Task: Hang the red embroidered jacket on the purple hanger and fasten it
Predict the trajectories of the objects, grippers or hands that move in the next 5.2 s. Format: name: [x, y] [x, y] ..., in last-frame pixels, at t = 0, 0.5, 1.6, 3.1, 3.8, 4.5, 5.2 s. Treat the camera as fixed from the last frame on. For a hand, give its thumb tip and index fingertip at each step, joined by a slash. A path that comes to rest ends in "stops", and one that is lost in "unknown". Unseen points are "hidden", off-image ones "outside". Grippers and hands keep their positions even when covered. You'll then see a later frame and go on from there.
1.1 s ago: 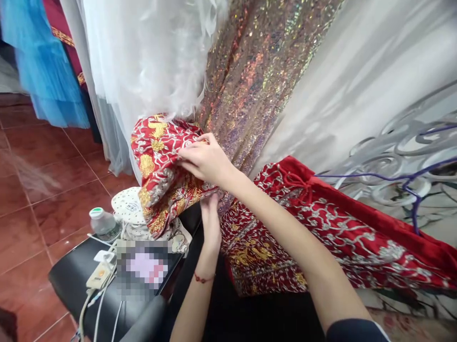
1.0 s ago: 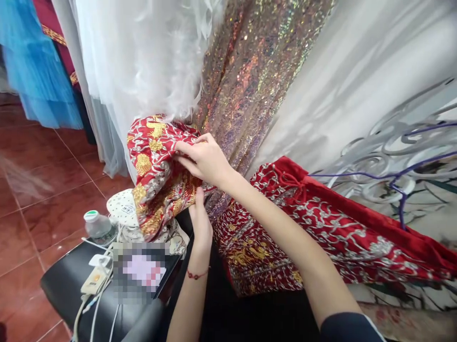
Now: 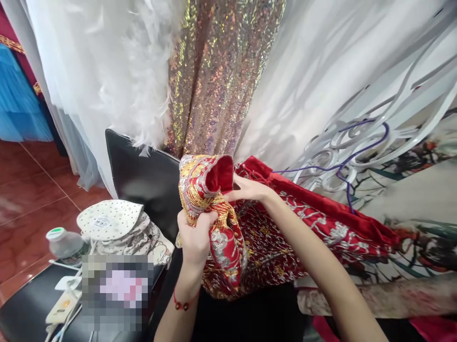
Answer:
red embroidered jacket: [213, 219] [228, 227] [227, 196] [262, 224] [253, 217] [257, 198] [243, 184]
left hand: [210, 205]/[213, 211] [245, 209]/[241, 208] [219, 183]/[217, 193] [335, 160]/[300, 167] [342, 180]/[310, 181] [292, 245]/[290, 231] [242, 192]/[230, 189]
right hand: [218, 199]/[204, 180] [238, 182]/[232, 188] [274, 158]/[269, 157] [361, 189]/[346, 192] [343, 190]/[337, 196] stops

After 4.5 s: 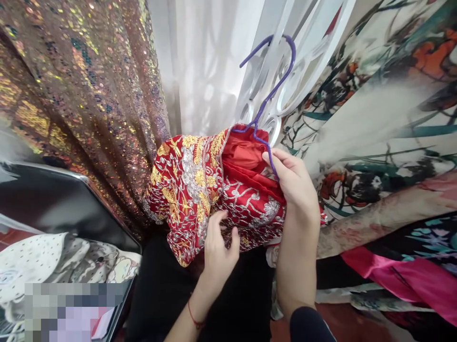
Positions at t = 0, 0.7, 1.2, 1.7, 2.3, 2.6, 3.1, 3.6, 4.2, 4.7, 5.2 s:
red embroidered jacket: [189, 190] [171, 177] [180, 181] [158, 177] [165, 168] [202, 153] [192, 170] [191, 175] [189, 177] [192, 174] [194, 171]
purple hanger: [255, 124] [254, 124] [251, 125] [258, 126] [258, 126] [258, 126] [258, 126] [258, 126] [247, 121] stops
left hand: [233, 230]/[229, 215] [172, 187]/[153, 190] [170, 175]/[164, 173] [154, 145]/[153, 130] [146, 153]/[132, 167] [173, 167]/[160, 182] [172, 210]/[168, 217] [233, 199]/[214, 210] [290, 170]/[275, 168] [270, 177]/[275, 174] [276, 185]/[269, 175]
right hand: [262, 153]/[262, 166] [263, 155]/[260, 164] [261, 156]/[260, 166] [283, 166]/[281, 174] [305, 161]/[301, 166] [343, 154]/[331, 158] [318, 172]/[318, 178] [307, 177]/[308, 183] [295, 189]/[293, 194] [302, 201]/[295, 201] [339, 189]/[329, 186]

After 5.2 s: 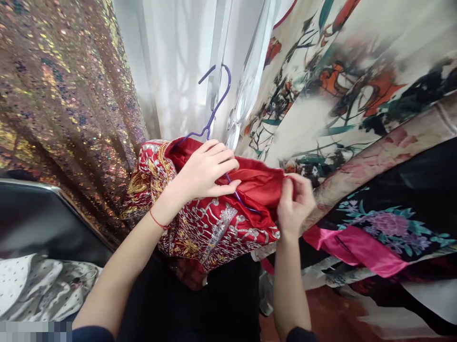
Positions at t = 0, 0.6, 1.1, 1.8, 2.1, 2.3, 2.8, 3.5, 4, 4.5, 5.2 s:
red embroidered jacket: [171, 176] [194, 179] [190, 181] [185, 189] [190, 188] [193, 188] [193, 190] [208, 197] [202, 198] [198, 201] [198, 192]
left hand: [238, 181]/[234, 173] [242, 200]/[227, 186] [249, 198]/[237, 185] [235, 183]/[236, 174] [237, 222]/[227, 215] [228, 208]/[217, 220] [236, 224]/[236, 221] [208, 201]/[210, 197] [200, 219]/[198, 220] [176, 219]/[170, 225] [195, 220]/[194, 222]
right hand: [287, 180]/[282, 178] [271, 234]/[281, 234] [274, 222]/[288, 237] [234, 219]/[236, 226] [231, 222]/[228, 219] [248, 239]/[249, 246] [282, 184]/[258, 181] [281, 205]/[290, 212] [260, 213]/[278, 201] [236, 192]/[257, 187] [233, 170]/[248, 175]

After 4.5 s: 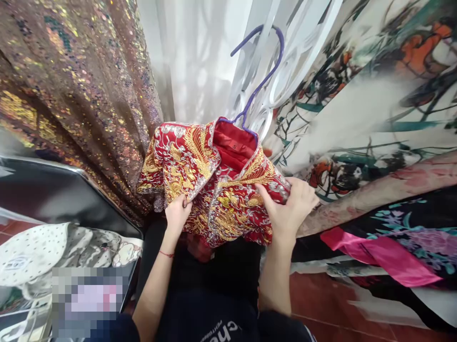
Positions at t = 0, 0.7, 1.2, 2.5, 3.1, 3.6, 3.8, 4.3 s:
red embroidered jacket: [214, 188] [213, 178] [206, 179] [216, 184] stops
left hand: [190, 202]/[185, 208] [208, 204]/[207, 206] [203, 208]/[199, 210] [188, 243]/[187, 238] [199, 240]/[197, 238] [200, 238]/[197, 237] [199, 238]/[197, 237] [203, 242]/[200, 242]
right hand: [257, 184]/[281, 180] [255, 159]/[270, 165] [253, 162]/[270, 160] [203, 243]/[203, 242] [204, 246]/[202, 250] [206, 251]/[206, 253] [206, 251]/[208, 254] [206, 242]/[202, 245]

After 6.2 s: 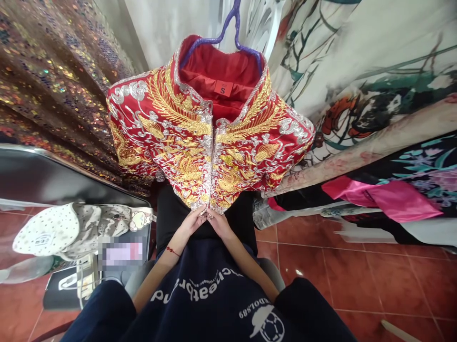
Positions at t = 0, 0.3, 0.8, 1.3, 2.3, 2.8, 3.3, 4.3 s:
left hand: [206, 206]/[203, 210] [205, 207]/[202, 210] [205, 204]/[202, 207] [204, 205]/[202, 207] [204, 207]/[202, 202] [205, 209]/[202, 205] [203, 209]/[198, 202] [201, 181]/[199, 185]
right hand: [208, 211]/[208, 205] [207, 208]/[207, 201] [206, 206]/[208, 206] [205, 203]/[204, 211] [205, 209]/[205, 211] [205, 210]/[207, 213] [207, 196]/[204, 200] [200, 180]/[195, 185]

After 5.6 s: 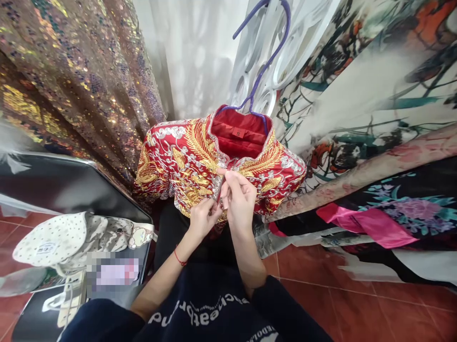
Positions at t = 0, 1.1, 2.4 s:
left hand: [218, 206]/[215, 213] [222, 153]/[219, 155] [184, 116]/[173, 133]
right hand: [227, 172]/[216, 172] [224, 161]/[222, 176] [272, 150]/[274, 161]

